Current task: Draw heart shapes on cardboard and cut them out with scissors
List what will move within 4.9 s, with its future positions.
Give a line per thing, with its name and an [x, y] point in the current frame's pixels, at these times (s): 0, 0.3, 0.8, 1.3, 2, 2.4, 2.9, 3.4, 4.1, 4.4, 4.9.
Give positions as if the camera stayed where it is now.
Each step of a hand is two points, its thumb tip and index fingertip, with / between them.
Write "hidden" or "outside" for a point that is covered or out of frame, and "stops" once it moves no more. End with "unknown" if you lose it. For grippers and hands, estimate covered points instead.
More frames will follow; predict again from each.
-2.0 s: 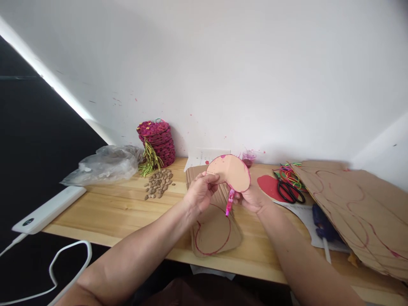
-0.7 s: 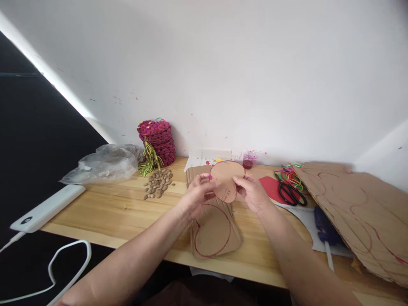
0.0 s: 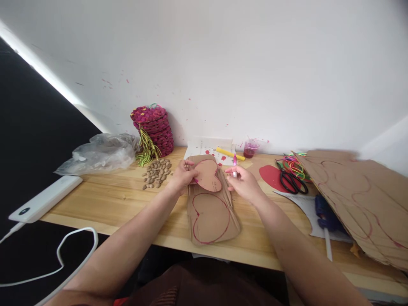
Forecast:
heart-shaped cardboard template: [207, 175] [207, 175] [205, 176] [203, 179] [203, 179] [203, 179] [205, 178] [202, 180] [184, 156] [204, 174] [207, 177]
pink-stained white marker: [235, 166] [231, 167] [227, 168] [228, 167] [228, 168] [228, 169] [229, 169] [229, 169] [228, 168] [230, 167] [225, 169]
cardboard stack with heart outline: [210, 201] [209, 200] [208, 200] [208, 200] [208, 208] stops
left hand: [200, 173]/[192, 164] [199, 175]/[192, 165] [197, 176]/[194, 166] [189, 165]/[188, 171] [190, 180]/[193, 172] [192, 174]/[194, 168] [197, 173]/[205, 169] [202, 176]/[202, 171] [184, 146]/[178, 144] [205, 162]/[202, 160] [206, 167]/[205, 166]
right hand: [225, 178]/[225, 174] [227, 185]/[222, 177] [223, 188]/[218, 177] [223, 188]/[218, 177] [224, 193]/[219, 178] stops

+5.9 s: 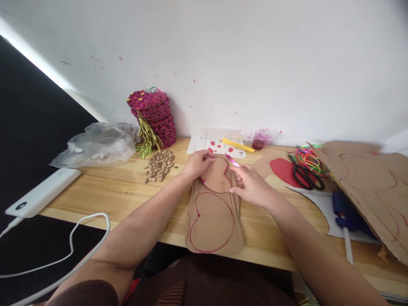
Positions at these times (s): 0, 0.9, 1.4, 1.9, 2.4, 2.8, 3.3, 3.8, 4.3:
pink-stained white marker: [233, 162] [235, 161] [242, 157] [241, 159] [238, 159] stops
cardboard stack with heart outline: [215, 205] [215, 205] [224, 208] [226, 209] [228, 208] stops
left hand: [214, 160]/[214, 159] [207, 158]/[207, 167] [214, 187]/[220, 167] [213, 188]/[217, 175] [212, 190]/[217, 174] [212, 189]/[218, 173] [211, 189]/[218, 173] [209, 175]/[217, 161] [203, 171]/[212, 166]
right hand: [229, 189]/[227, 170] [230, 188]/[228, 167] [235, 189]/[236, 165] [239, 187]/[235, 166] [243, 175]/[232, 163] [241, 177]/[231, 164] stops

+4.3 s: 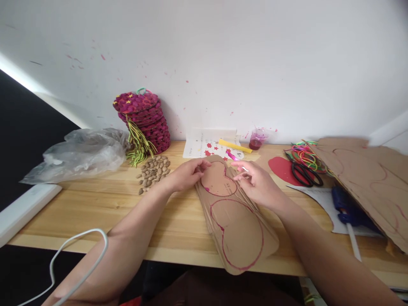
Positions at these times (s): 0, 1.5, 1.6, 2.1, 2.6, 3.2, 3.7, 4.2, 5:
pink-stained white marker: [237, 162] [233, 163] [233, 163] [232, 163] [234, 163] [244, 158] [271, 124] [269, 127] [263, 132]
left hand: [202, 176]/[210, 169] [208, 189]/[215, 171] [208, 189]/[215, 170] [207, 188]/[218, 176] [206, 187]/[218, 178] [212, 185]/[217, 185] [207, 186]/[215, 188] [208, 186]/[216, 187] [212, 189]/[217, 184]
right hand: [239, 177]/[230, 165] [238, 177]/[227, 166] [238, 177]/[227, 167] [237, 178]/[226, 167] [238, 176]/[227, 166] [244, 161]/[238, 156] [275, 115]/[267, 120] [269, 122]/[268, 126] [261, 128]/[264, 132]

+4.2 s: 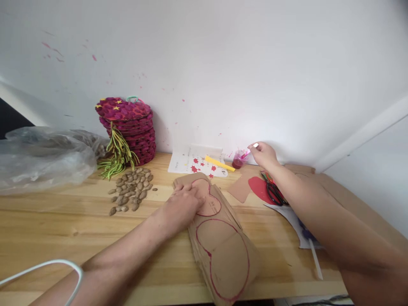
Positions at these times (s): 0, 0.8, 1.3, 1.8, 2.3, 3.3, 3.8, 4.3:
pink-stained white marker: [249, 150] [244, 154] [252, 145] [195, 169] [185, 181] [184, 184] [184, 183] [186, 180]
left hand: [193, 205]/[200, 205] [197, 207]/[201, 202] [214, 216]/[206, 202] [231, 237]/[210, 196] [230, 241]/[207, 203] [228, 245]/[206, 209] [227, 244]/[206, 207] [227, 243]/[207, 200]
right hand: [249, 146]/[248, 149] [243, 150]/[245, 154] [253, 139]/[252, 142] [193, 157]/[197, 165] [182, 171]/[186, 178] [180, 176]/[186, 184] [181, 175]/[186, 183] [183, 171]/[188, 179]

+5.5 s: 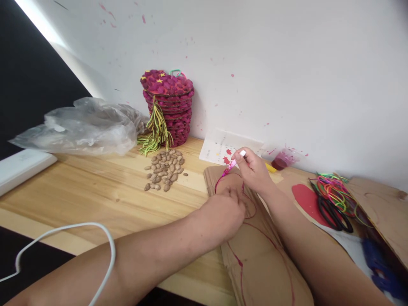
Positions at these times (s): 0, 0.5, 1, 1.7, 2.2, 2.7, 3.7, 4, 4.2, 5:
pink-stained white marker: [233, 163] [234, 163] [239, 161] [244, 161] [242, 161] [235, 163] [254, 166] [258, 168] [259, 168] [254, 166]
left hand: [238, 213]/[239, 201] [234, 208]/[234, 206] [235, 205]/[234, 203] [232, 202]/[233, 201] [232, 203]/[233, 200] [232, 203]/[233, 200] stops
right hand: [236, 152]/[235, 161] [236, 153]/[234, 162] [241, 151]/[240, 159] [247, 151]/[245, 159] [244, 153]/[243, 160] [236, 153]/[235, 162] [258, 157]/[255, 164] [263, 161]/[260, 168] [263, 161]/[260, 168] [258, 158]/[255, 165]

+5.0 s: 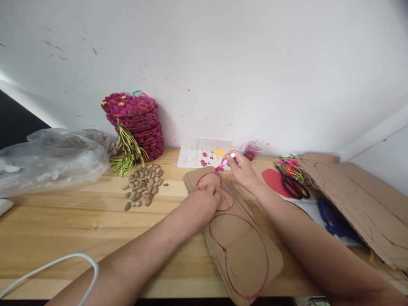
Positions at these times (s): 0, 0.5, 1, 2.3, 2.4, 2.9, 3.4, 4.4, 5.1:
pink-stained white marker: [225, 162] [230, 166] [233, 171] [234, 179] [235, 178] [232, 175] [230, 170] [230, 173] [230, 173]
right hand: [226, 155]/[226, 161] [233, 160]/[231, 165] [235, 166]/[233, 171] [236, 175]/[234, 179] [236, 173]/[234, 178] [233, 167]/[233, 174] [231, 159]/[232, 167] stops

